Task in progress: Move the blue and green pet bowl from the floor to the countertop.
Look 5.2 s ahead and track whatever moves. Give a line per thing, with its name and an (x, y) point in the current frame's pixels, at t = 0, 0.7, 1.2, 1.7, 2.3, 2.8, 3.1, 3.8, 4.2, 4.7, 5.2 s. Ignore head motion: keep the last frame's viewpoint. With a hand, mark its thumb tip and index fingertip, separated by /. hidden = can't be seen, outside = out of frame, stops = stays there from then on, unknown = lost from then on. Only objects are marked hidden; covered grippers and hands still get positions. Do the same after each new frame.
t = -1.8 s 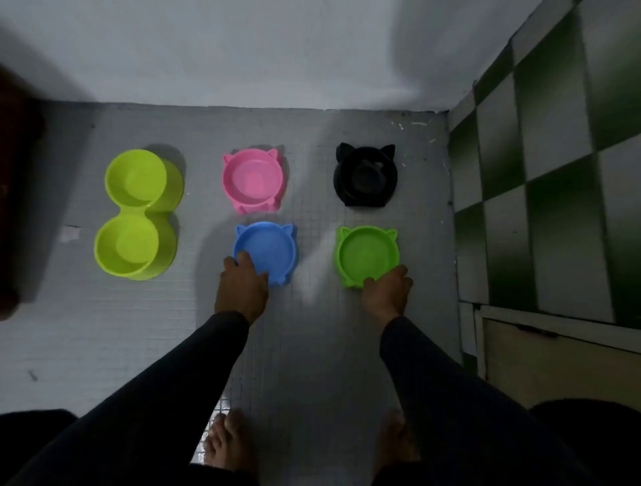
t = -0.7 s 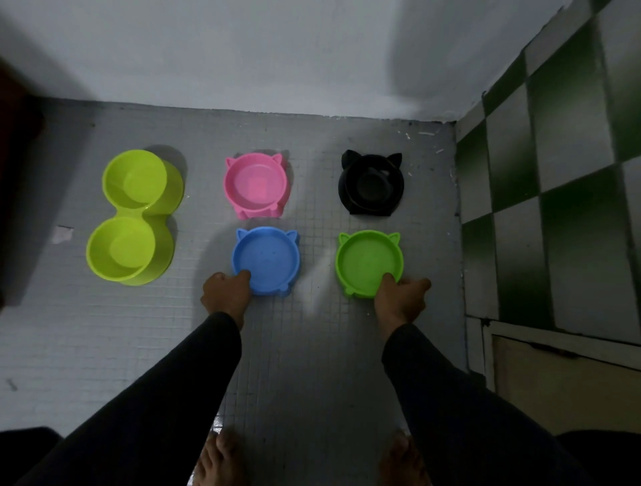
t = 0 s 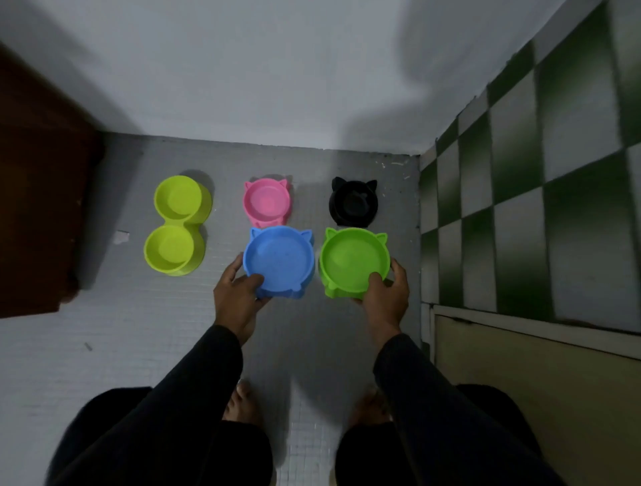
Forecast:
green cat-ear pet bowl: (355, 262) outside hidden hidden hidden hidden hidden hidden hidden hidden hidden

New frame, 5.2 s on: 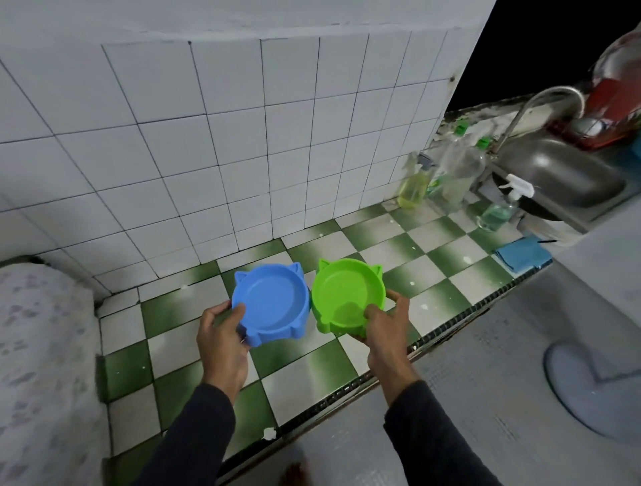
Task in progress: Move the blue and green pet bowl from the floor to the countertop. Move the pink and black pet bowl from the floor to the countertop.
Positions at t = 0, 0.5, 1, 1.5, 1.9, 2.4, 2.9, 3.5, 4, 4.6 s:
blue cat-ear pet bowl: (270, 302) (287, 287) (300, 289) stops
green cat-ear pet bowl: (348, 296) (347, 273) (345, 267) (341, 271) (340, 270) (339, 271) (337, 276) stops
left hand: (244, 307)/(236, 303) (255, 297)/(252, 296) (271, 309)/(267, 306) (274, 308)/(267, 306) (275, 310)/(276, 302) (276, 314)/(272, 307) (288, 304)/(264, 304) (286, 296)/(260, 288) (219, 340)/(184, 337) outside
right hand: (369, 311)/(381, 291) (365, 287)/(369, 268) (358, 279)/(360, 260) (353, 280)/(356, 265) (359, 273)/(357, 278) (356, 278)/(355, 276) (350, 276)/(350, 250) (343, 268)/(334, 257) (282, 285)/(276, 270) outside/(2, 471)

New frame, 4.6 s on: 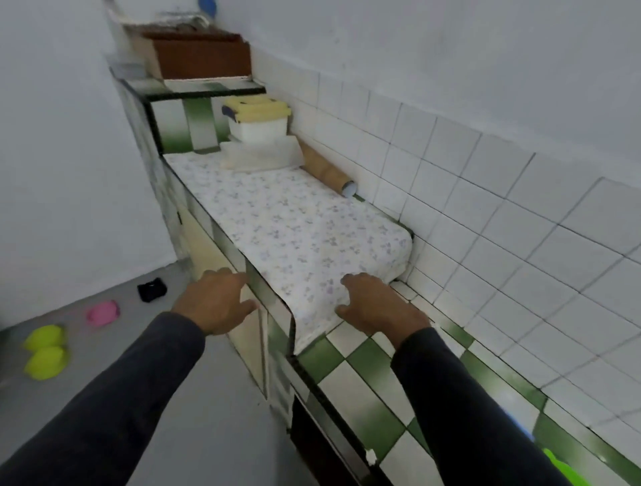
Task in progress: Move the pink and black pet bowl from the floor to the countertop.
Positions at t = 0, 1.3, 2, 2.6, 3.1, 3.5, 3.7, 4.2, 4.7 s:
left hand: (259, 299)/(249, 276) (33, 259)/(14, 257) (2, 223)/outside (23, 224)/(15, 228) (55, 256)/(47, 259) (87, 291)/(80, 293) (96, 305)/(87, 306) (98, 317)/(90, 323) (97, 320)/(96, 329)
right hand: (334, 305)/(343, 282) (109, 234)/(110, 221) (67, 201)/(76, 201) (83, 203)/(87, 205) (109, 236)/(114, 238) (136, 273)/(142, 273) (143, 284)/(149, 285) (155, 292)/(164, 292) (156, 293)/(163, 296)

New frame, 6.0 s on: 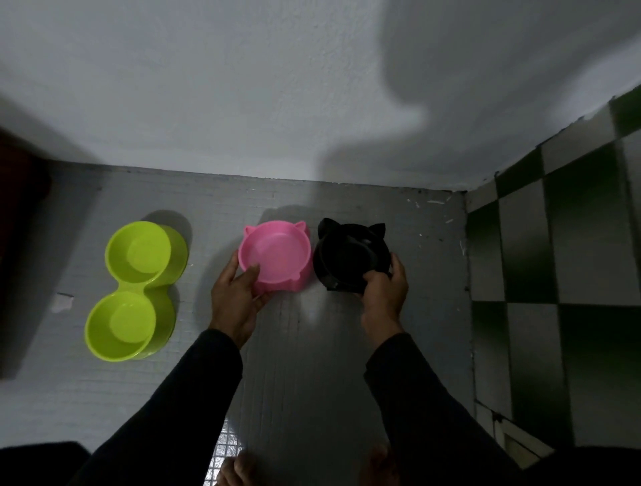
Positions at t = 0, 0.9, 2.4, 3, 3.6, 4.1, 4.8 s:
pink cat-ear pet bowl: (275, 256) (200, 216) hidden hidden hidden hidden hidden
black cat-ear pet bowl: (352, 257) (418, 228) hidden hidden hidden hidden hidden
left hand: (262, 268)/(249, 249) (156, 247)/(123, 193) unknown
right hand: (366, 278)/(392, 254) (452, 272)/(516, 224) unknown

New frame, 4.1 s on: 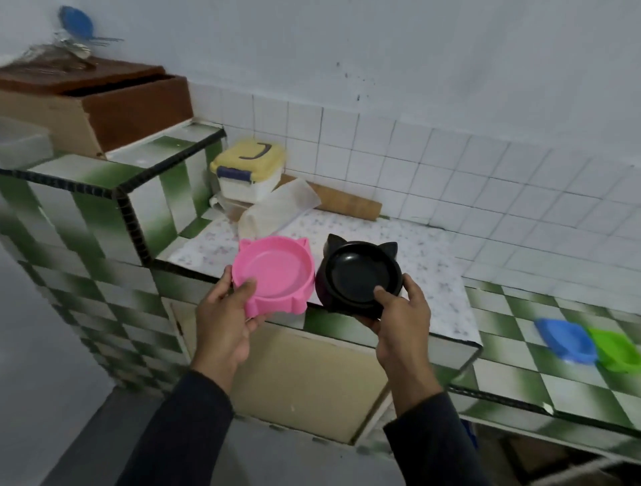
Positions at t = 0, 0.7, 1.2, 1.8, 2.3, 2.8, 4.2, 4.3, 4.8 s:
pink cat-ear pet bowl: (273, 274) (457, 325) (559, 352) (600, 352) (608, 358) (604, 367) (559, 395) stops
black cat-ear pet bowl: (359, 277) (599, 377) outside outside outside outside outside outside outside
left hand: (255, 282)/(236, 268) (472, 333)/(443, 310) (579, 350)/(554, 327) (625, 341)/(603, 326) outside/(621, 336) outside/(623, 350) (590, 388)/(571, 376) stops
right hand: (373, 290)/(397, 273) (612, 399)/(640, 388) outside outside outside outside outside outside outside

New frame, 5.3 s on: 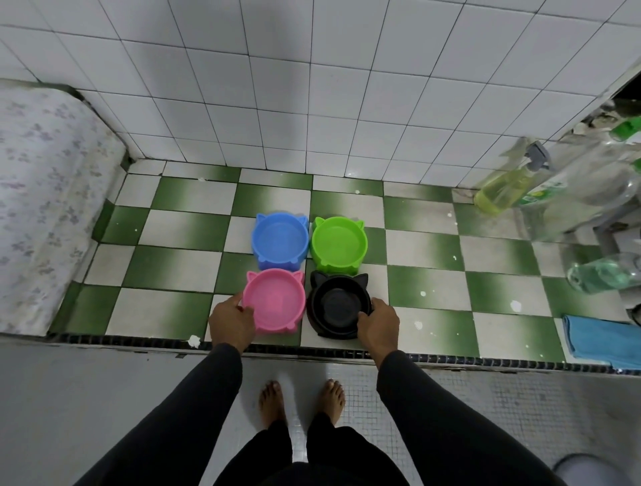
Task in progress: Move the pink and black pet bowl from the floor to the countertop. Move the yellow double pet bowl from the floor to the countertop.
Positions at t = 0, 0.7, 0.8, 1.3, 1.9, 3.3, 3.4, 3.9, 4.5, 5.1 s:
left hand: (247, 308)/(249, 297) (265, 274)/(261, 274) (255, 263)/(250, 254) (167, 246)/(149, 221) outside outside outside unknown
right hand: (362, 317)/(365, 315) (355, 274)/(361, 260) (348, 264)/(354, 247) (260, 214)/(261, 191) outside outside outside outside outside outside

